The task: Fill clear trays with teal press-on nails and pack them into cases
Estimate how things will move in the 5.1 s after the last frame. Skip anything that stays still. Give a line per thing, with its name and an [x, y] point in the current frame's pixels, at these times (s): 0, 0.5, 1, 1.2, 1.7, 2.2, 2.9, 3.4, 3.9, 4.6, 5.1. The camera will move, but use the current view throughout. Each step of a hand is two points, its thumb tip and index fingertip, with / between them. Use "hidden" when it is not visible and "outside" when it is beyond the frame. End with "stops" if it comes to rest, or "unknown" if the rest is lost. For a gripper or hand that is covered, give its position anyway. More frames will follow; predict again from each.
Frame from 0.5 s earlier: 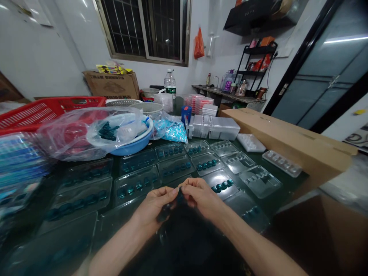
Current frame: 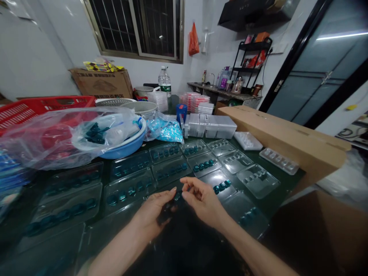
bunch of teal press-on nails: [166, 211] [177, 187] [164, 189] [164, 190] [169, 187] [171, 197] [165, 211] [161, 198] [168, 203] [129, 188] [172, 224]
teal press-on nail: [178, 195] [186, 173] [199, 146] [199, 146] hidden hidden hidden hidden hidden hidden hidden
teal press-on nail: hidden hidden hidden hidden hidden [176, 188] [177, 189] [181, 193] [183, 204] [224, 210] [193, 207]
left hand: [178, 189]/[176, 196] [183, 170]/[184, 175] [169, 179]/[172, 177] [170, 180]/[172, 178] [172, 178]/[174, 176] [177, 178]/[181, 183] [177, 192]/[178, 191] [175, 200]/[175, 197] [179, 208]/[186, 204] [147, 192]/[149, 191] [187, 198]/[186, 208]
right hand: [185, 194]/[182, 183] [190, 175]/[188, 172] [199, 145]/[200, 143] [199, 147]/[199, 144] [197, 145]/[197, 139] [178, 191]/[174, 187] [182, 188]/[181, 180] [182, 199]/[179, 191] [185, 212]/[190, 210] [220, 211]/[223, 213] [200, 209]/[203, 210]

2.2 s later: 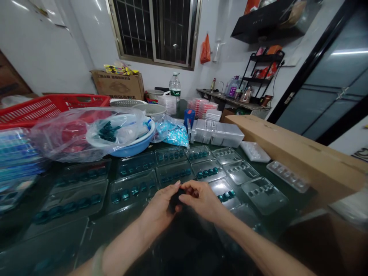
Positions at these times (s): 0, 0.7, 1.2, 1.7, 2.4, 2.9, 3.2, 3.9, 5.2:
bunch of teal press-on nails: [175, 201] [168, 215] [165, 201] [172, 207] [135, 187] [175, 230] [175, 232] [182, 201] [172, 196]
teal press-on nail: [181, 192] [182, 194] [185, 198] [186, 210] [229, 222] [197, 215] [198, 211] [205, 170] hidden
left hand: [182, 183]/[185, 188] [181, 196]/[182, 196] [178, 204]/[179, 202] [182, 213]/[189, 210] [152, 193]/[154, 192] [192, 205]/[190, 214] [195, 211]/[192, 215] [192, 181]/[195, 189] [184, 180]/[184, 176]
right hand: [182, 196]/[179, 191] [187, 193]/[186, 185] [186, 204]/[183, 196] [188, 219]/[193, 217] [225, 223]/[228, 225] [205, 217]/[207, 219] [202, 210]/[205, 214] [210, 171]/[208, 167] [206, 156]/[202, 152]

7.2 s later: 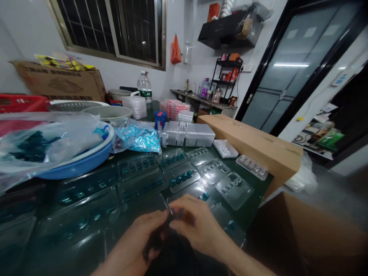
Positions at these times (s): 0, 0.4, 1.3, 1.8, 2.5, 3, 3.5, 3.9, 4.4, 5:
bunch of teal press-on nails: [156, 238] [166, 206] [144, 219] [139, 231] [143, 253] [139, 255] [142, 235] [158, 214] [152, 209] [154, 209]
teal press-on nail: [171, 214] [176, 192] [190, 155] stops
teal press-on nail: hidden hidden [160, 195] [155, 203] [160, 221] [157, 226] [162, 208] [176, 193] [196, 154] [195, 154]
left hand: [171, 211]/[170, 222] [176, 187]/[177, 191] [160, 194]/[164, 196] [155, 199]/[159, 203] [163, 219]/[164, 222] [162, 227]/[157, 223] [162, 204]/[158, 206] [171, 190]/[172, 195] [163, 194]/[164, 193] [165, 194]/[167, 194]
right hand: [176, 222]/[172, 209] [181, 195]/[176, 189] [190, 157]/[191, 154] [165, 196]/[163, 201] [168, 212]/[166, 218] [165, 225]/[170, 226] [168, 217]/[167, 205] [181, 192]/[179, 188] [195, 152]/[195, 150] [195, 156]/[195, 153]

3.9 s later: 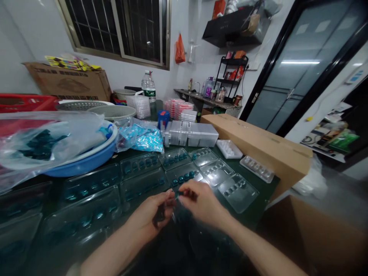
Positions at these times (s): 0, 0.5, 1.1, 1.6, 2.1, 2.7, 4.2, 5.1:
bunch of teal press-on nails: [159, 215] [153, 210] [155, 209] [155, 209] [160, 208] [160, 214] [153, 222] [156, 229]
teal press-on nail: [178, 194] [199, 154] [198, 154] [194, 153] [194, 153] [199, 155] stops
teal press-on nail: hidden hidden hidden hidden hidden hidden [171, 225] [173, 214]
left hand: [173, 191]/[173, 195] [164, 194]/[166, 193] [167, 194]/[168, 194] [168, 190]/[170, 192] [173, 192]/[174, 193] [167, 189]/[171, 196] [174, 217]/[173, 214] [174, 209]/[172, 208]
right hand: [183, 193]/[181, 189] [197, 152]/[198, 150] [198, 156]/[198, 153] [195, 155]/[194, 151] [193, 155]/[193, 151] [174, 207]/[171, 201] [177, 219]/[174, 212] [180, 214]/[174, 207]

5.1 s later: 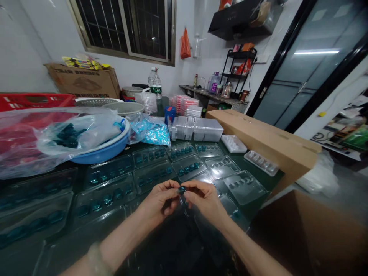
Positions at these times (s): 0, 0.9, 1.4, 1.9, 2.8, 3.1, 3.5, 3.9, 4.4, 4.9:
bunch of teal press-on nails: [167, 205] [185, 185] [168, 186] [171, 186] [178, 205] [170, 211] hidden hidden hidden [174, 185]
teal press-on nail: [182, 189] [195, 167] [208, 146] stops
teal press-on nail: hidden hidden hidden hidden hidden [187, 186] [191, 182] [194, 183] [201, 172] [216, 141]
left hand: [182, 190]/[179, 190] [193, 167]/[194, 173] [178, 172]/[180, 174] [178, 169]/[182, 175] [184, 172]/[194, 184] [182, 179]/[187, 188] [189, 183]/[189, 186] [194, 185]/[192, 191] [200, 174]/[198, 183] [183, 170]/[185, 172]
right hand: [186, 194]/[182, 188] [197, 167]/[196, 165] [207, 145]/[207, 143] [206, 145]/[207, 143] [188, 200]/[182, 199] [191, 188]/[187, 190] [196, 186]/[192, 180] [197, 187]/[191, 181] [200, 179]/[198, 177] [214, 141]/[214, 140]

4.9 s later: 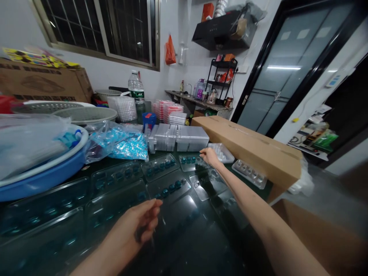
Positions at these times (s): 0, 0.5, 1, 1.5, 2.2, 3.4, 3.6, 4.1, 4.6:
bunch of teal press-on nails: [141, 229] [142, 231] [146, 223] hidden hidden hidden hidden hidden hidden
teal press-on nail: [201, 155] [199, 158] [197, 163] stops
teal press-on nail: hidden hidden hidden hidden [148, 250] [130, 254] [134, 258] [148, 262] [180, 210]
left hand: [157, 202]/[161, 203] [160, 202]/[164, 205] [153, 190]/[162, 197] [147, 198]/[159, 209] [145, 250]/[147, 261] [133, 238]/[133, 254] [135, 241]/[135, 257] [146, 247]/[147, 250] outside
right hand: [200, 153]/[200, 151] [198, 157]/[198, 155] [195, 159]/[195, 151] [153, 245]/[141, 237] [146, 265]/[147, 253] [162, 242]/[168, 250] [166, 239]/[159, 231] [161, 253]/[155, 256] [180, 216]/[174, 216]

